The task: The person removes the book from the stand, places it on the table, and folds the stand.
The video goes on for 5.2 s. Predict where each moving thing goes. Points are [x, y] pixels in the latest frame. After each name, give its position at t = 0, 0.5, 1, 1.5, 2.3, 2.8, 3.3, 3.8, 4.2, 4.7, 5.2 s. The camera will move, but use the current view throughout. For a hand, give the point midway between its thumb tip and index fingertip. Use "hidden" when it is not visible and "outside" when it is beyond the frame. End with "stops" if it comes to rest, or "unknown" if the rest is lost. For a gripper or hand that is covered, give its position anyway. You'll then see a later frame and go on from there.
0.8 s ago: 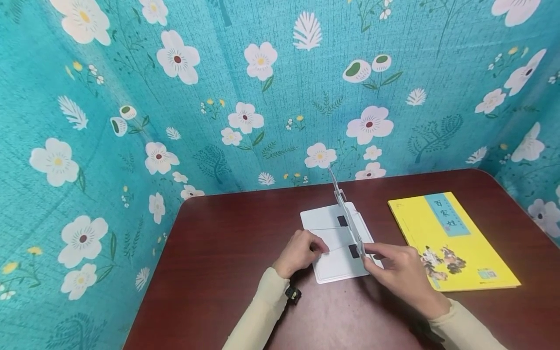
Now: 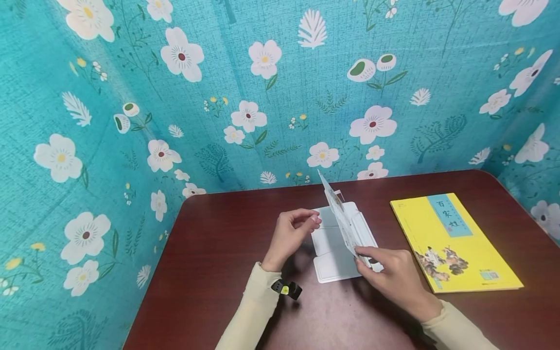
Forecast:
white folding book stand: [341, 233] [339, 231] [337, 233] [334, 234] [332, 234] stops
left hand: [323, 217] [319, 213] [313, 214] [304, 217] [296, 225] [294, 231] [293, 234] stops
right hand: [362, 256] [354, 258] [347, 263] [341, 267] [338, 269] [339, 265] [350, 264] [349, 270] [347, 271] [345, 265] [338, 255]

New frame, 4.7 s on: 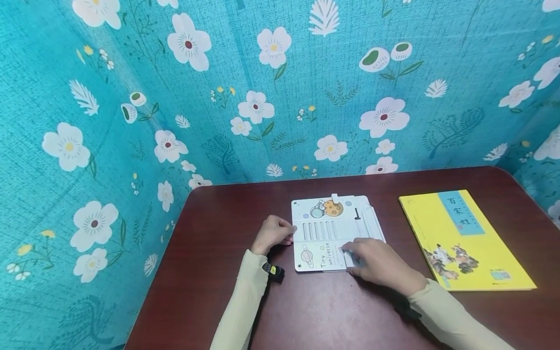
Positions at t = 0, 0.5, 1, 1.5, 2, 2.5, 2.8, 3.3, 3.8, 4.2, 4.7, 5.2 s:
right hand: [351, 261] [345, 251] [342, 204] [340, 193] [341, 197] [341, 196] [347, 195] [363, 202] [371, 217] [373, 224] [368, 228] [367, 230]

